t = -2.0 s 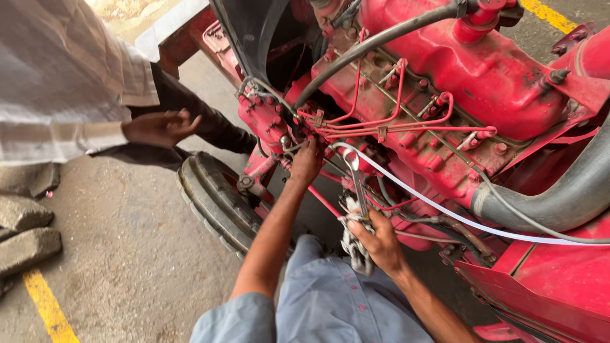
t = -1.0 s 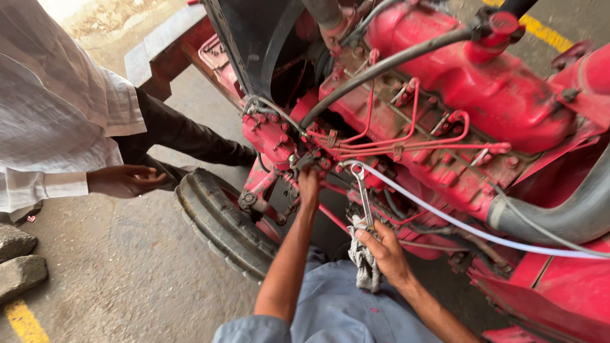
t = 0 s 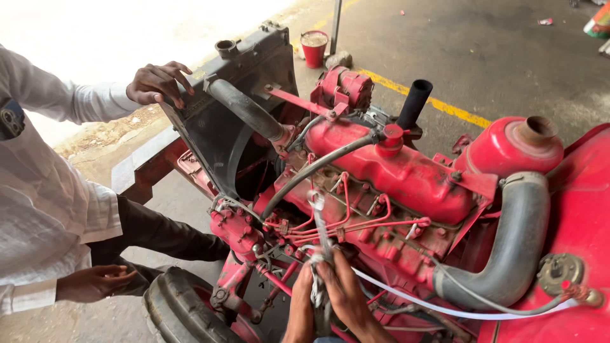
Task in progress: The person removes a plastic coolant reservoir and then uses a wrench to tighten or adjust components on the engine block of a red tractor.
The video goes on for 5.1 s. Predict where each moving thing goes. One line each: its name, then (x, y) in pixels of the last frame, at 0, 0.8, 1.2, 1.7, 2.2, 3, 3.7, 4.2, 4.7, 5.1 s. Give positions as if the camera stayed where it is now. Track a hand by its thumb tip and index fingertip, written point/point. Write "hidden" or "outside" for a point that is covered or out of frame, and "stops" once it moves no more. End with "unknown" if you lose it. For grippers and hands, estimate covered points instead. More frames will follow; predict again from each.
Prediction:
steel wrench with yellow band: (322, 232) (304, 141) (290, 129) (314, 143) (349, 141) (348, 151) (300, 129) (314, 140) (359, 137) (307, 137)
dirty grey-white rag: (318, 284) (239, 91) (300, 116) (300, 116) (303, 117) (307, 122) (300, 120) stops
left hand: (306, 265)/(319, 257) (285, 81)/(292, 75) (334, 108)/(336, 108) stops
right hand: (322, 262)/(318, 253) (306, 132)/(302, 133) (298, 125)/(294, 124) (315, 144)/(306, 149) (353, 145)/(339, 146) (353, 155)/(342, 158) (293, 137)/(285, 137) (306, 150)/(300, 154) (371, 149)/(356, 151) (297, 148)/(293, 151)

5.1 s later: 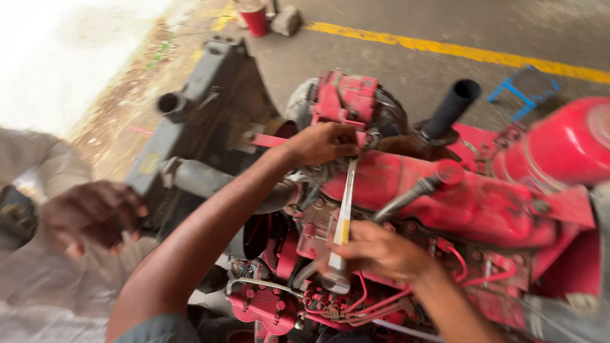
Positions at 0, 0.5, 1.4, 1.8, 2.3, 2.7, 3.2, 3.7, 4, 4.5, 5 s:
steel wrench with yellow band: (345, 219) (419, 189) (369, 217) (404, 205) (329, 213) (416, 188) (340, 216) (413, 187) (412, 191) (326, 206) (310, 196)
right hand: (340, 244)/(331, 243) (468, 207)/(446, 207) (380, 269)/(372, 273) (458, 240)/(444, 250) (309, 280)/(305, 274) (482, 210)/(473, 229) (327, 285)/(320, 283) (483, 209)/(468, 218) (480, 230)/(462, 240) (286, 260)/(280, 256) (255, 230)/(248, 227)

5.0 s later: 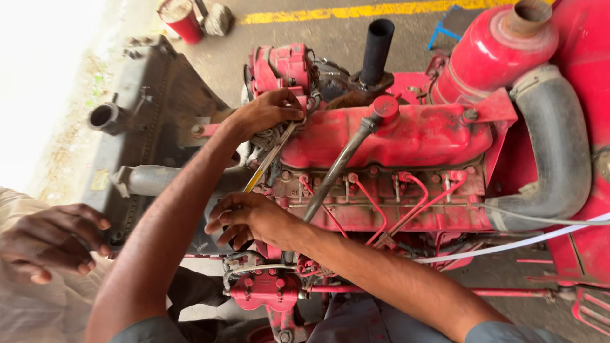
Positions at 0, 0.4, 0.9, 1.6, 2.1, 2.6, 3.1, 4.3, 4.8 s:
steel wrench with yellow band: (264, 168) (328, 166) (361, 138) outside hidden hidden hidden hidden hidden
dirty grey-white rag: (266, 141) (263, 147) (306, 199) (435, 340) outside (418, 329) (364, 294) (360, 288) (358, 286)
left hand: (300, 114)/(297, 111) (296, 113)/(295, 109) (330, 134)/(318, 121) (430, 283)/(432, 273) outside (340, 280)/(322, 272) (324, 265)/(316, 263) (331, 257)/(322, 263) (328, 260)/(320, 266)
right hand: (220, 213)/(214, 214) (323, 193)/(309, 196) (385, 158)/(365, 140) outside outside/(598, 284) (413, 323)/(399, 314) (375, 296)/(357, 293) (368, 291)/(354, 288) (367, 291)/(353, 288)

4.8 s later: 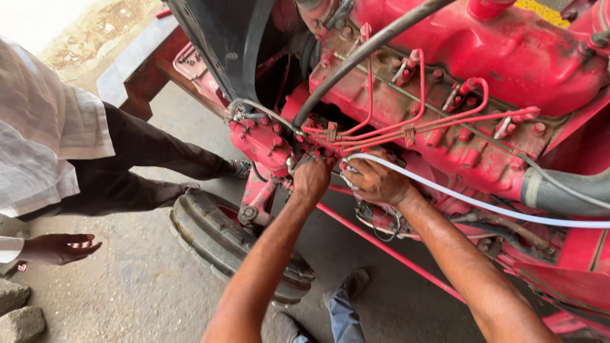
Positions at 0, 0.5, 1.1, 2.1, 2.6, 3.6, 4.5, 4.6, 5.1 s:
dirty grey-white rag: (349, 175) (348, 176) (349, 179) (353, 174) (336, 182) (312, 194) (312, 199) (313, 205) (303, 192)
left hand: (330, 160)/(319, 163) (332, 160)/(321, 163) (321, 169)/(322, 159) (329, 159)/(323, 158) (326, 158)/(330, 156) (326, 165)/(320, 163) (331, 156)/(322, 158) stops
right hand: (353, 187)/(343, 172) (354, 186)/(344, 172) (353, 186)/(345, 173) (355, 186)/(347, 171) (328, 186)/(331, 168) (328, 179)/(335, 175) (330, 178)/(333, 180) (336, 171)/(332, 178) (326, 163)/(337, 170)

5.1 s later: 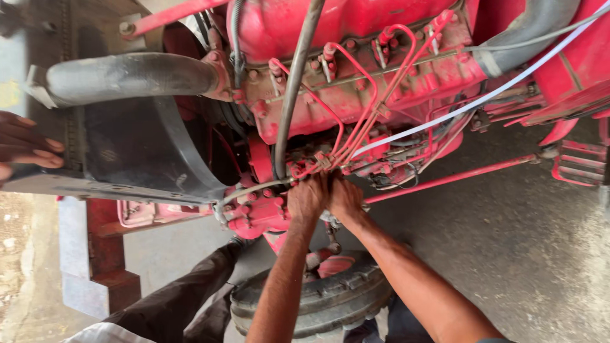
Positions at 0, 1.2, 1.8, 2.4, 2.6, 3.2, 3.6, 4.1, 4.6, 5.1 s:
dirty grey-white rag: (330, 217) (419, 265) (530, 221) (603, 177) (564, 147) (474, 170) (397, 185) (372, 224) (382, 221) (362, 207)
left hand: (326, 171)/(320, 178) (330, 185)/(324, 175) (481, 187)/(478, 192) (589, 185)/(592, 156) (567, 201)/(555, 180) (479, 183)/(460, 158) (376, 188)/(371, 175) (340, 228)/(356, 202) (348, 221)/(360, 188) (365, 202)/(355, 198)
right hand: (324, 181)/(336, 177) (415, 230)/(413, 239) (554, 201)/(547, 181) outside (546, 128)/(524, 128) (449, 145)/(426, 152) (457, 159)/(413, 179) (426, 131)/(378, 173) (439, 99)/(397, 147) (405, 191)/(394, 201)

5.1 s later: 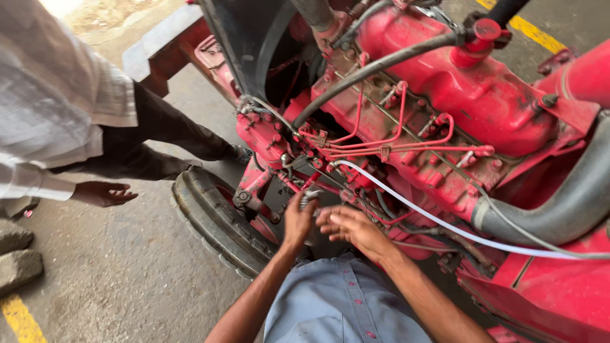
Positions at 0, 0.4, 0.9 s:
dirty grey-white rag: (310, 199) (309, 191) (336, 212)
left hand: (315, 198)/(314, 191) (310, 176)/(307, 163) (348, 184)/(349, 197)
right hand: (338, 214)/(326, 213) (370, 227)/(359, 224) (430, 242)/(420, 227)

